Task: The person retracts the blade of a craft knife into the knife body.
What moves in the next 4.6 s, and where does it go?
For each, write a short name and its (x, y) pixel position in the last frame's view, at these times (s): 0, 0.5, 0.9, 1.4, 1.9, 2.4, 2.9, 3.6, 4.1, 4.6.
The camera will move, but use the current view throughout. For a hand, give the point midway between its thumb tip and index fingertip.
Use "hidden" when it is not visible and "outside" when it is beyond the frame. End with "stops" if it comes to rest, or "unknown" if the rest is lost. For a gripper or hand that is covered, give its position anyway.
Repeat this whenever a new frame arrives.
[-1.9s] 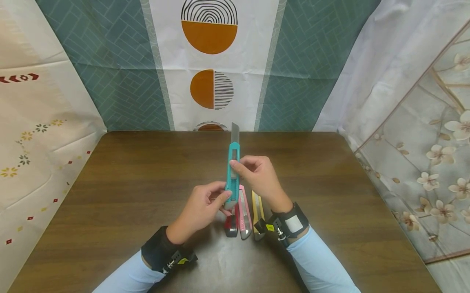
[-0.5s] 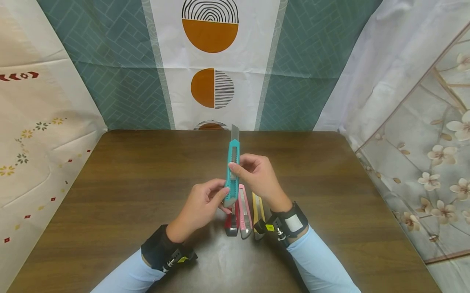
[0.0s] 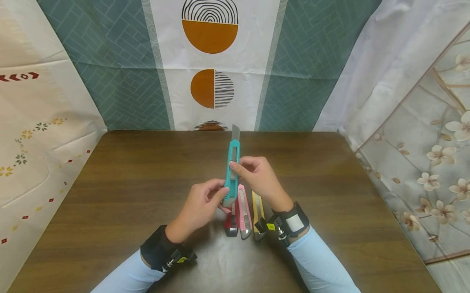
right hand: (228, 169) (226, 170) (226, 171) (225, 171) (225, 172) (224, 172) (224, 173) (223, 174) (223, 175) (222, 178)

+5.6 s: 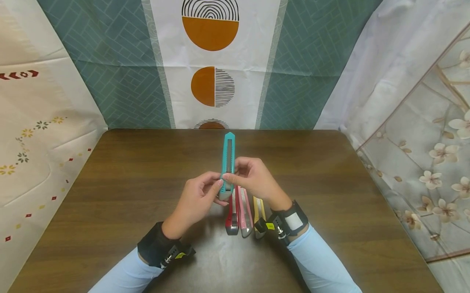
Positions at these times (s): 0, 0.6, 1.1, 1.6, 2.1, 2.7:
teal craft knife: (228, 165) (228, 163) (223, 166) (218, 187) (218, 205) (219, 208)
left hand: (224, 183) (226, 182) (220, 188) (215, 209) (214, 227) (216, 230)
right hand: (223, 177) (223, 175) (219, 165) (216, 173) (221, 190) (222, 190)

